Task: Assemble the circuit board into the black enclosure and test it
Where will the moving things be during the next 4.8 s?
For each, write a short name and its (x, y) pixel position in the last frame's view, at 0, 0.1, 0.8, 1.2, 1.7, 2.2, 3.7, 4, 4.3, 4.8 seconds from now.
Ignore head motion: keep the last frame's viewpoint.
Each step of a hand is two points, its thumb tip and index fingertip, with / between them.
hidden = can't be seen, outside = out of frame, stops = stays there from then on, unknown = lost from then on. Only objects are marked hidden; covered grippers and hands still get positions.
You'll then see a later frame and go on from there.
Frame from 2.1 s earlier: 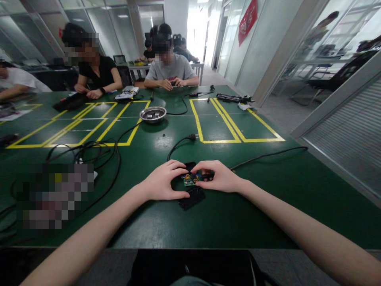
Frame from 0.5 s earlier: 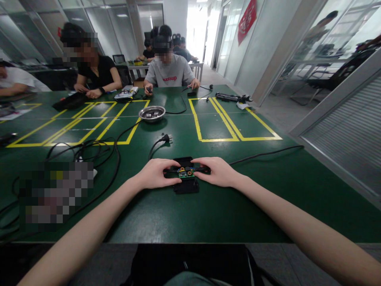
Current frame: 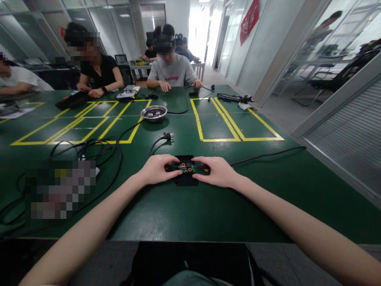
green circuit board with power cord: (186, 168) (187, 168) (186, 179) (188, 180) (188, 180) (187, 175) (188, 179) hidden hidden hidden
black enclosure lid: (185, 158) (185, 158) (185, 158) (185, 158) (185, 158) (184, 160) (187, 172) stops
left hand: (180, 172)/(179, 164) (179, 170)/(178, 163) (169, 167)/(159, 175) (176, 168)/(167, 177) (176, 169)/(168, 177) (175, 163)/(175, 160) (182, 183)/(181, 170) (182, 183)/(180, 173) (186, 179)/(181, 174) (188, 179)/(187, 173)
right hand: (193, 176)/(190, 162) (194, 173)/(191, 162) (199, 176)/(197, 177) (197, 172)/(205, 179) (199, 168)/(206, 178) (196, 164)/(189, 159) (196, 179)/(192, 174) (198, 184)/(194, 176) (198, 181)/(190, 172) (194, 179)/(187, 172)

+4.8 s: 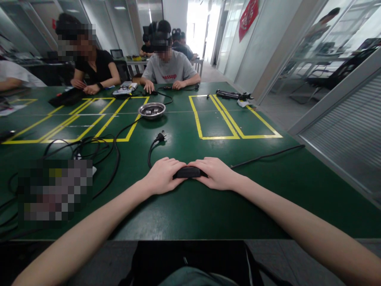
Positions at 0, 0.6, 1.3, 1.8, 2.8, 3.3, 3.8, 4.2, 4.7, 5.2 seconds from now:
green circuit board with power cord: hidden hidden hidden hidden hidden hidden (255, 134) (257, 134) (266, 130) (251, 135)
black enclosure base: (189, 176) (190, 177) (188, 173) (186, 172) (253, 131) (254, 135) (255, 138) (256, 138) (255, 137) (242, 137)
black enclosure lid: (189, 171) (190, 172) (188, 168) (186, 167) (254, 127) (258, 127) (263, 127) (266, 132) hidden hidden
left hand: (187, 177)/(186, 171) (189, 180)/(186, 170) (187, 176)/(181, 169) (188, 177)/(183, 170) (182, 170)/(182, 162) (183, 170)/(183, 163) (183, 170)/(184, 164) stops
right hand: (193, 177)/(186, 170) (189, 180)/(188, 171) (190, 176)/(188, 167) (191, 172)/(187, 166) (248, 132)/(256, 127) unknown

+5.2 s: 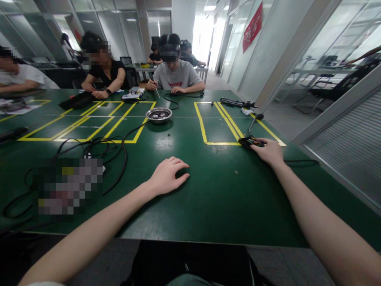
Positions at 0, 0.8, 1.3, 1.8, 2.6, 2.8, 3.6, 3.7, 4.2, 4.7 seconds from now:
green circuit board with power cord: (255, 142) (199, 183) (196, 183) (194, 176) (192, 169) (192, 170) (193, 174) stops
black enclosure base: (246, 144) (198, 205) (195, 201) (193, 190) (194, 181) stops
black enclosure lid: hidden (186, 181) (190, 167) (191, 165) (191, 161) stops
left hand: (188, 175)/(189, 170) (195, 203)/(190, 182) (193, 196)/(190, 172) (190, 182)/(184, 174) (184, 167)/(180, 167) (183, 167)/(177, 172) (181, 164)/(168, 172) (181, 164)/(168, 173) (183, 169)/(177, 177) (183, 167)/(170, 176)
right hand: (251, 145)/(252, 141) (201, 192)/(193, 182) (199, 191)/(190, 180) (197, 184)/(194, 176) (205, 162)/(205, 165) (208, 163)/(219, 171) (208, 167)/(221, 174) stops

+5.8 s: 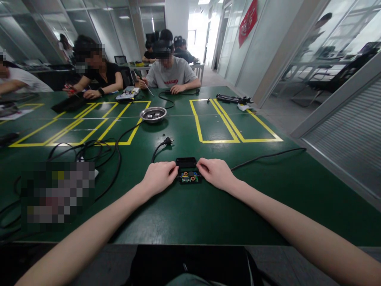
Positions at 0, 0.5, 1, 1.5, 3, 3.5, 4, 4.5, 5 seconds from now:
black enclosure lid: (186, 162) (186, 162) (188, 162) (187, 165) (190, 172) (190, 173) (190, 174) (190, 174) (192, 177)
left hand: (176, 167)/(171, 176) (181, 169)/(181, 165) (183, 182)/(183, 170) (182, 182)/(177, 172) (183, 182)/(181, 174) (183, 182)/(181, 175) (185, 182)/(184, 172) (186, 181)/(180, 179) (190, 183)/(190, 174)
right hand: (198, 166)/(199, 170) (197, 164)/(189, 160) (199, 167)/(190, 158) (198, 165)/(189, 163) (200, 181)/(198, 178) (199, 184)/(190, 174) (197, 179)/(187, 170) (192, 182)/(189, 174) (191, 186)/(194, 178)

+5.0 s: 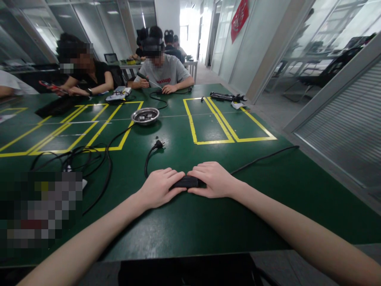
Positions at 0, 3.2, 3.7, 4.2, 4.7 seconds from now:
green circuit board with power cord: hidden (251, 137) (255, 137) (261, 133) (238, 150)
black enclosure base: (188, 185) (250, 140) (252, 141) (250, 140) (233, 158)
black enclosure lid: (187, 181) (257, 129) (262, 134) hidden hidden
right hand: (186, 191)/(190, 181) (256, 135)/(257, 132) (263, 136)/(263, 132) (253, 135)/(260, 127) unknown

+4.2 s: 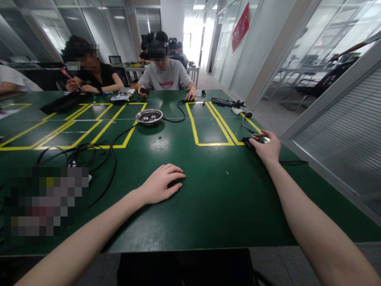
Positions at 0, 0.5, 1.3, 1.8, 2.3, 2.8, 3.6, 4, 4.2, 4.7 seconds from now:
green circuit board with power cord: (260, 137) (238, 153) (190, 185) (189, 183) (187, 178) (186, 168) (187, 168) (187, 174) stops
black enclosure base: (249, 144) (232, 160) (191, 199) (191, 197) (190, 191) (188, 180) stops
black enclosure lid: hidden hidden (177, 185) (184, 171) (183, 166) (185, 159) stops
left hand: (181, 184)/(187, 180) (182, 185)/(185, 182) (187, 195)/(188, 179) (186, 194)/(186, 174) (183, 183)/(183, 167) (176, 169)/(176, 169) (171, 160)/(160, 173) (171, 164)/(159, 177) stops

